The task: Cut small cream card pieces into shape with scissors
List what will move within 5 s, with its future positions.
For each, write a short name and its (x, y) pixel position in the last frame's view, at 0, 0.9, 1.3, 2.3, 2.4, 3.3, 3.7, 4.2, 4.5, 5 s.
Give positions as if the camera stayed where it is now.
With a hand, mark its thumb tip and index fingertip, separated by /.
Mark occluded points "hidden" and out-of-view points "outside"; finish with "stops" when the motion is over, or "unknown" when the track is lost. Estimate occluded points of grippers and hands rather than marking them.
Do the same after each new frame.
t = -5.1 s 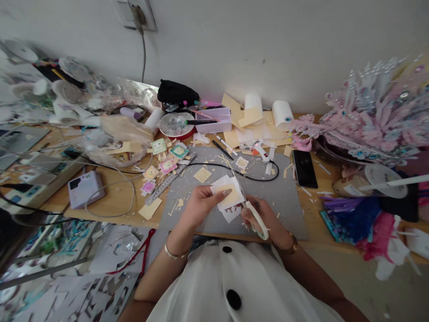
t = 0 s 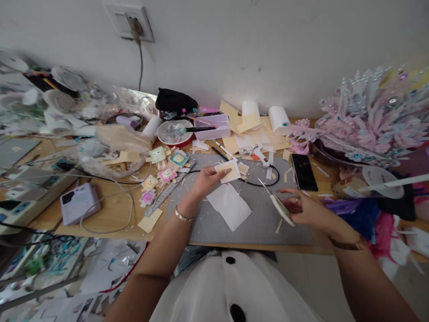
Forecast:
white-handled scissors: (274, 199) (252, 167) (257, 165) (263, 195) (261, 197) (257, 201) (257, 201) (257, 200) (257, 199) (259, 197)
cream card piece with white backing: (228, 171) (233, 179) (234, 174) (224, 164) (225, 167) (229, 172) (229, 172) (226, 169) (225, 168) (223, 166)
left hand: (230, 172)/(228, 179) (236, 181)/(231, 186) (237, 175)/(238, 178) (227, 165)/(226, 172) (227, 165)/(226, 173) (232, 171)/(229, 178) (232, 171)/(230, 177) (229, 169)/(229, 175) (228, 168)/(229, 172) (226, 165)/(226, 169)
right hand: (284, 219)/(276, 195) (238, 176)/(250, 165) (240, 170)/(253, 167) (257, 204)/(250, 198) (259, 206)/(249, 200) (252, 210)/(245, 204) (252, 209)/(245, 205) (254, 213)/(250, 206) (254, 213)/(249, 201) (263, 209)/(251, 193)

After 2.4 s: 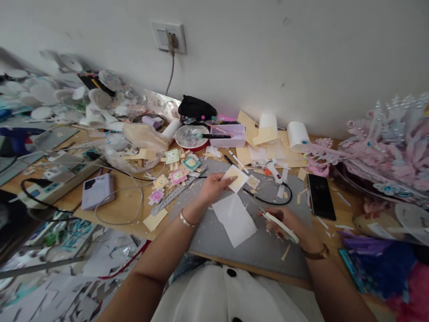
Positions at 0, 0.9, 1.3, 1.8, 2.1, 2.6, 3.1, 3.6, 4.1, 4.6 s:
white-handled scissors: (269, 216) (264, 220) (264, 220) (264, 219) (265, 218) (268, 217) (262, 218) stops
right hand: (265, 226)/(256, 217) (258, 229)/(251, 220) (257, 228)/(251, 221) (259, 232)/(255, 223) (260, 233)/(256, 218) (270, 231)/(259, 211) (258, 226)/(252, 217) stops

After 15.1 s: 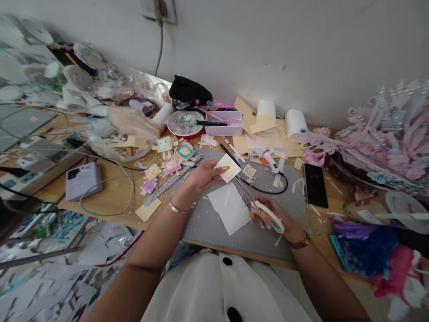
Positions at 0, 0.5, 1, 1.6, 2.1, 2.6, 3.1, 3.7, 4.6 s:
white-handled scissors: (259, 205) (273, 185) (262, 179) (272, 187) (254, 206) (251, 205) stops
cream card piece with white backing: (227, 168) (238, 185) (240, 184) (240, 176) (230, 164) (229, 167) stops
left hand: (230, 169)/(229, 169) (241, 186)/(233, 185) (244, 186)/(238, 182) (239, 179)/(234, 179) (230, 166)/(225, 167) (228, 168)/(225, 170) stops
right hand: (253, 213)/(250, 204) (257, 192)/(263, 185) (245, 184)/(253, 180) (261, 188)/(259, 187) (246, 213)/(241, 208) (245, 213)/(239, 206) stops

